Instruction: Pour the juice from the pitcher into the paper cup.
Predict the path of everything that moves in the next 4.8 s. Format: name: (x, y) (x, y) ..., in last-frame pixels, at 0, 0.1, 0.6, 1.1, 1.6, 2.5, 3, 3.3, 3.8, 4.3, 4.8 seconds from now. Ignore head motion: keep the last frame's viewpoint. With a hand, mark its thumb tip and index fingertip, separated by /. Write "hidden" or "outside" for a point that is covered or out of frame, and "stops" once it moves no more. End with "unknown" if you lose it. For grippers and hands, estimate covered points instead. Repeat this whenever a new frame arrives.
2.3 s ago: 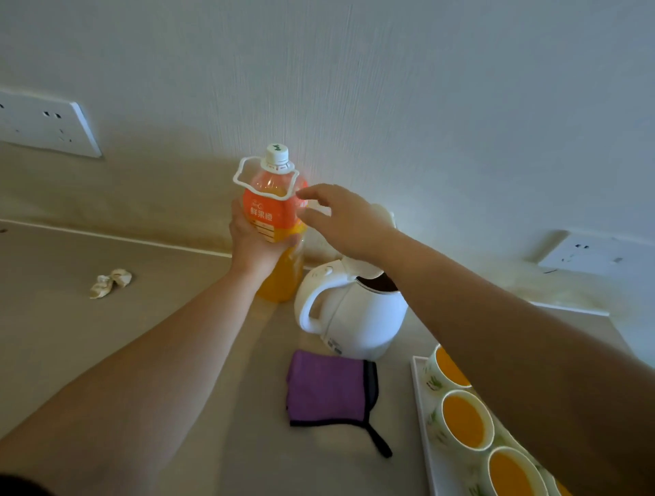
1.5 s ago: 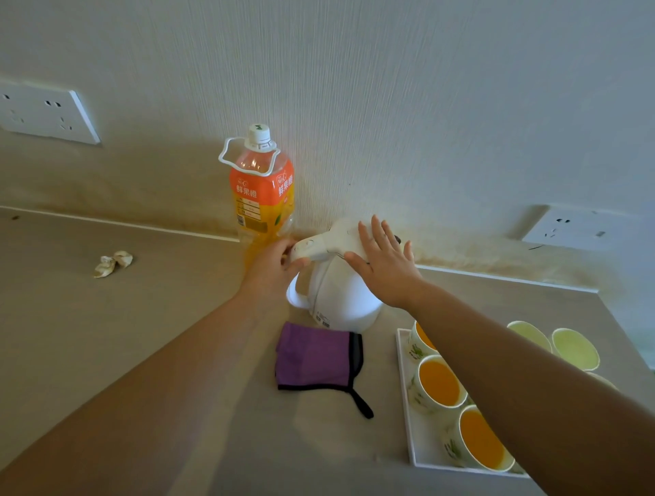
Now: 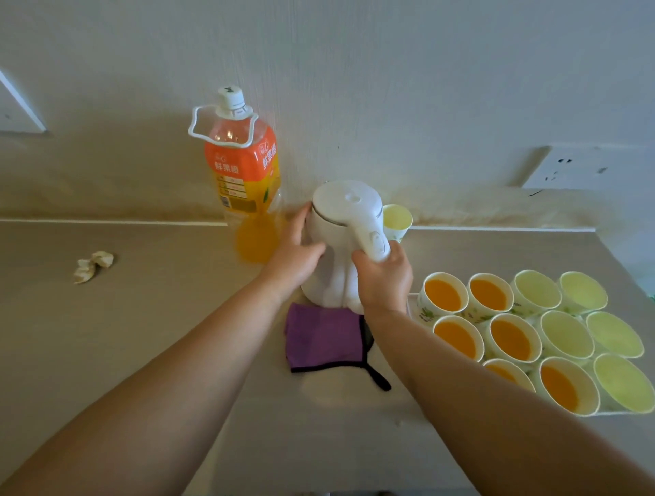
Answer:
white electric kettle (pitcher): (340, 248) (342, 247) (459, 242) outside outside outside outside outside outside outside outside
left hand: (322, 247)/(316, 201) (321, 244)/(318, 197) (388, 203)/(379, 151) (617, 211)/(605, 163) outside outside outside outside outside outside outside
right hand: (359, 254)/(365, 254) (363, 250)/(371, 251) (489, 192)/(492, 210) outside outside outside outside outside outside outside outside

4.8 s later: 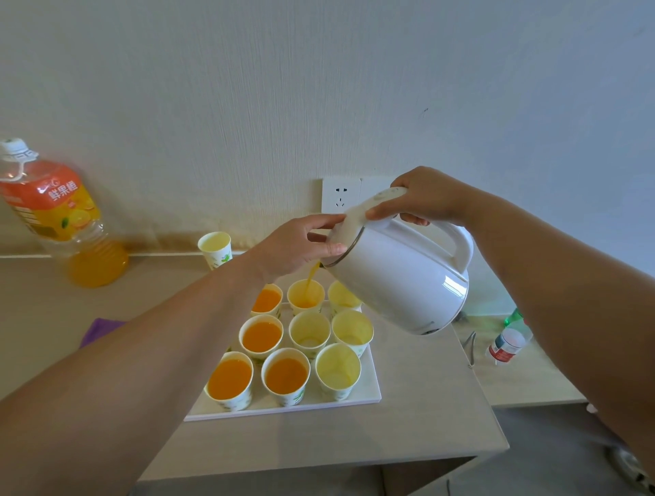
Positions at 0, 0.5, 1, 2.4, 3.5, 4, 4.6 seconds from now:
left hand: (344, 247)/(348, 218) (345, 243)/(350, 212) (345, 242)/(349, 210) stops
right hand: (367, 213)/(398, 215) (368, 209)/(401, 210) (368, 204)/(402, 208) (366, 202)/(401, 203) (365, 198)/(396, 201) stops

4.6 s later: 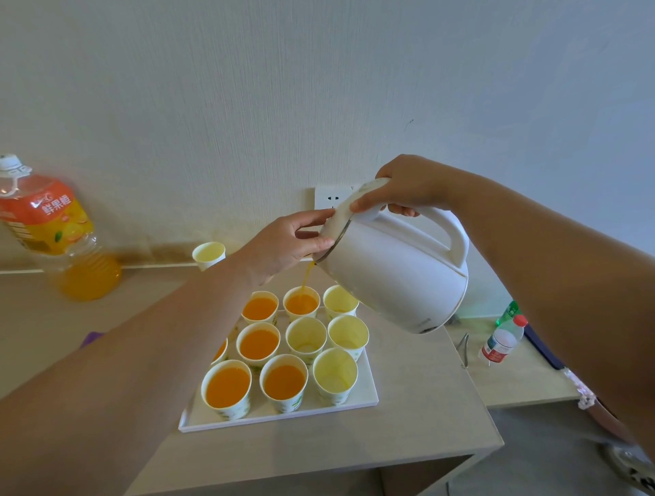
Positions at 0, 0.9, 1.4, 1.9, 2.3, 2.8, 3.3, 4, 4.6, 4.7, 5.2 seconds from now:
white electric kettle (pitcher): (392, 265) (369, 257) (379, 266) (394, 301) (398, 317) (399, 317) (404, 311) (411, 309) stops
left hand: (332, 242)/(338, 212) (326, 218)/(330, 197) (332, 227)/(336, 203) (335, 272)/(337, 240) (333, 289)/(336, 256) (333, 290)/(334, 257) (335, 282)/(338, 249) (340, 281)/(344, 249) (337, 278)/(339, 249) stops
right hand: (350, 204)/(382, 206) (350, 197)/(377, 203) (356, 201)/(388, 206) (354, 236)/(383, 238) (350, 252)/(381, 251) (348, 255)/(379, 253) (351, 245)/(383, 243) (356, 243)/(389, 240) (352, 243)/(387, 239) (351, 242)/(386, 240) (354, 237)/(388, 236)

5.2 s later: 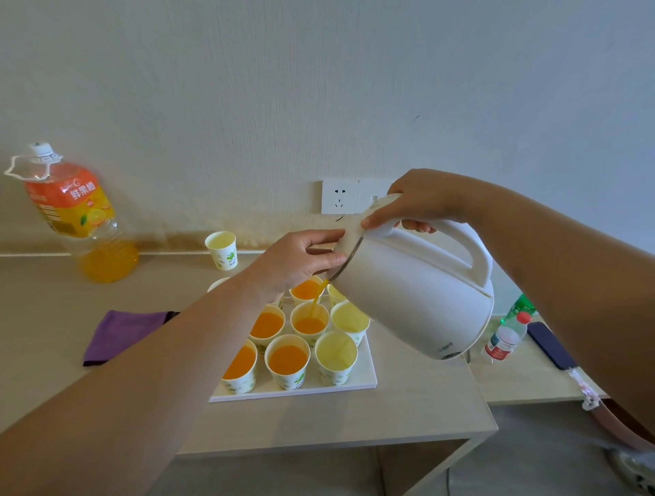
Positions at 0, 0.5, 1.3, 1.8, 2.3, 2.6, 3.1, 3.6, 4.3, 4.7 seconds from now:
white electric kettle (pitcher): (411, 288) (413, 287) (409, 286) (408, 285) (409, 287) (405, 288) (391, 283) (402, 271) (421, 278) (426, 280)
left hand: (345, 258)/(348, 233) (345, 257)/(349, 231) (343, 256)/(345, 232) (343, 257)/(344, 233) (343, 257)/(345, 234) (339, 259)/(341, 236) (334, 244)/(335, 224) (356, 229)/(359, 211) (368, 248)/(370, 230) (368, 250)/(369, 235)
right hand: (361, 222)/(393, 223) (362, 221)/(395, 221) (356, 223)/(388, 223) (354, 224)/(388, 223) (357, 222)/(390, 224) (353, 225)/(384, 225) (351, 215)/(388, 220) (375, 204)/(410, 211) (378, 222)/(411, 223) (378, 227)/(406, 229)

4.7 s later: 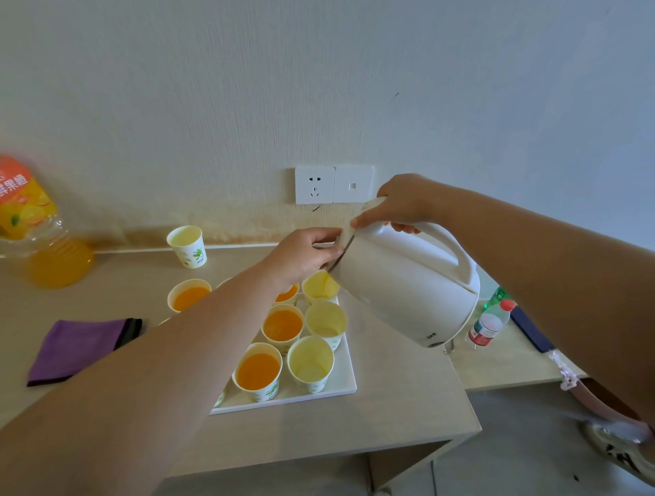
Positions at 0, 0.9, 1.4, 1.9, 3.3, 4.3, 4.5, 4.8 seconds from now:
white electric kettle (pitcher): (405, 281) (411, 277) (410, 273) (411, 272) (413, 265) (413, 261) stops
left hand: (342, 248)/(343, 231) (343, 246)/(344, 229) (340, 244)/(342, 225) (339, 242)/(342, 224) (338, 234)/(342, 216) (337, 231)/(343, 213) stops
right hand: (351, 223)/(383, 224) (351, 220)/(386, 219) (350, 216)/(387, 216) (349, 215)/(385, 213) (346, 206)/(383, 205) (344, 202)/(381, 199) stops

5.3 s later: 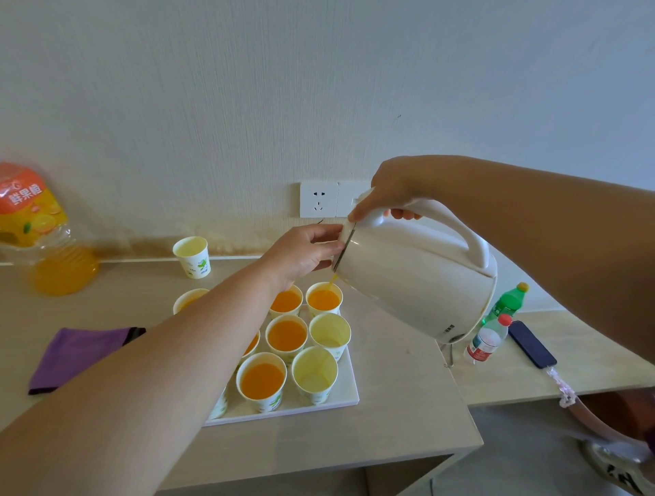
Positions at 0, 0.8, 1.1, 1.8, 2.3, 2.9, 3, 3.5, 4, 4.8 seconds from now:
white electric kettle (pitcher): (416, 273) (406, 285) (407, 295) (418, 326) (416, 325) (414, 323) (414, 323) (418, 323) stops
left hand: (343, 243)/(348, 227) (345, 255)/(344, 236) (350, 265)/(351, 240) (349, 296)/(352, 268) (339, 296)/(344, 270) (336, 293)/(343, 271) (336, 293)/(342, 272) (341, 297)/(346, 276) stops
right hand: (350, 217)/(385, 215) (355, 230)/(386, 230) (364, 239)/(392, 239) (359, 260)/(394, 263) (341, 263)/(379, 263) (339, 263)/(375, 262) (339, 265)/(375, 264) stops

